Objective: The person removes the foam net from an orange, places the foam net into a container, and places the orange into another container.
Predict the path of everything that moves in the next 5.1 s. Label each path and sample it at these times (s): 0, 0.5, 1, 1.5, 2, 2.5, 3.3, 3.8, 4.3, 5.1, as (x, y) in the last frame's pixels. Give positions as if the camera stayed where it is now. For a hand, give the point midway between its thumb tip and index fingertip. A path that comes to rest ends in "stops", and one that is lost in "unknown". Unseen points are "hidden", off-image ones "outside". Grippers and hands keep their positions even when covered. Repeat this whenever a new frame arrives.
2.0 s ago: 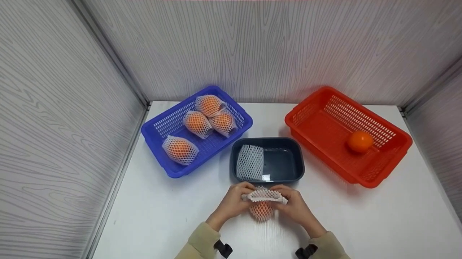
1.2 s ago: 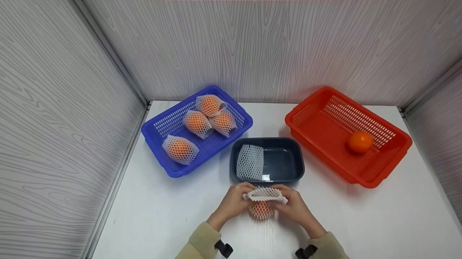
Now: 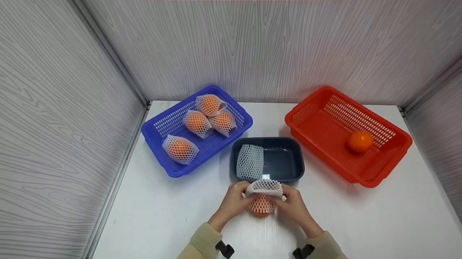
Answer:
orange: (261, 206) (258, 208) (256, 206) (259, 207) (261, 208) (261, 207) (261, 207) (261, 206) (269, 201) (303, 173)
white foam net: (263, 194) (261, 185) (249, 170) (254, 160) (264, 154) (273, 159) (272, 160) (271, 161) (270, 156) (270, 156)
left hand: (255, 189) (252, 181) (242, 168) (247, 158) (256, 152) (262, 151) (261, 158) (260, 160) (260, 158) (270, 159)
right hand: (264, 189) (260, 192) (257, 200) (259, 201) (261, 202) (260, 202) (260, 201) (261, 200) (269, 194) (304, 167)

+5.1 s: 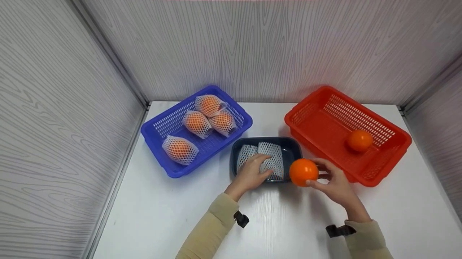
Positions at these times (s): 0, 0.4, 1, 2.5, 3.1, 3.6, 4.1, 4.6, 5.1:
orange: (303, 173) (322, 156) (334, 136) (334, 134) (333, 139) (336, 136) (340, 125) stops
left hand: (270, 159) (282, 156) (294, 156) (306, 164) (304, 165) (299, 164) (275, 157) (243, 150) (209, 140)
right hand: (304, 166) (325, 150) (335, 129) (327, 131) (328, 134) (329, 129) (324, 121) (294, 136) (270, 149)

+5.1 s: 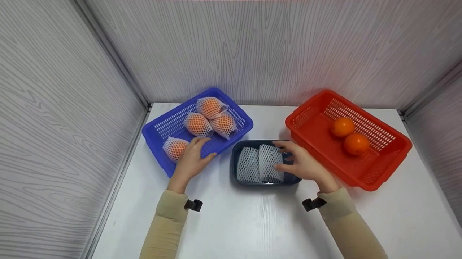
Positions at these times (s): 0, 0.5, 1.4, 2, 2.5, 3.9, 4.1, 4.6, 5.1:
orange: (178, 150) (178, 150) (183, 152) (184, 150) (197, 143) (257, 176) (258, 185) (263, 196) (263, 201)
white foam net: (175, 148) (175, 148) (187, 153) (188, 151) (202, 144) (258, 178) (259, 188) (262, 199) (262, 204)
left hand: (210, 142) (185, 137) (182, 146) (182, 144) (196, 139) (248, 172) (254, 180) (259, 192) (258, 197)
right hand: (270, 152) (251, 161) (229, 175) (229, 174) (231, 171) (264, 174) (266, 180) (269, 193) (266, 196)

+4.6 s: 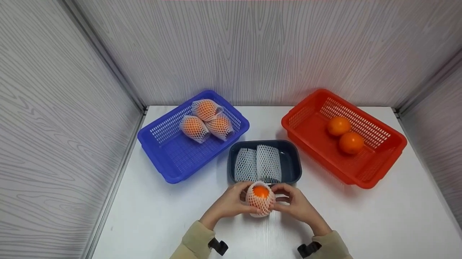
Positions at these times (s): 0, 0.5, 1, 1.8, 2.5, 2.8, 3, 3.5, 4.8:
orange: (261, 197) (261, 203) (260, 207) stops

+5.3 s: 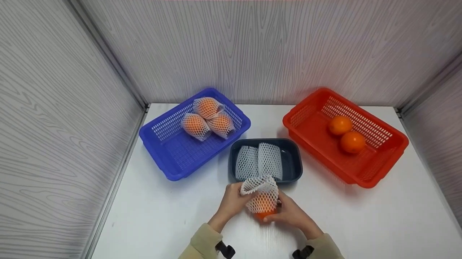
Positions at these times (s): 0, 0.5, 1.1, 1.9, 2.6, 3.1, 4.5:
orange: (265, 209) (265, 206) (265, 206) (264, 206) (267, 204) (278, 190) (333, 124)
white foam net: (261, 194) (250, 176) (253, 158) (250, 156) stops
left hand: (254, 187) (244, 167) (242, 148) (256, 166) (257, 165) (258, 160) (290, 159)
right hand: (262, 198) (261, 200) (261, 199) (260, 201) (263, 198) (275, 183) (328, 117)

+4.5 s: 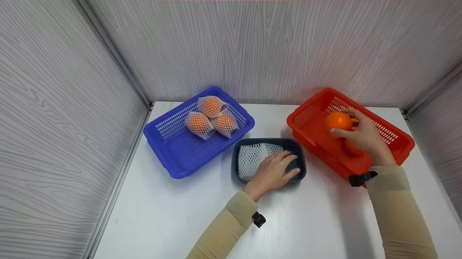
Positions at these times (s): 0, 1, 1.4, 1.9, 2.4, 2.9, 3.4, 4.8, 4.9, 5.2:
orange: (338, 124) (329, 132) (328, 136) (325, 135) (317, 133) stops
right hand: (333, 117) (323, 129) (321, 134) (319, 127) (312, 122) (292, 132) (273, 145) (243, 154) stops

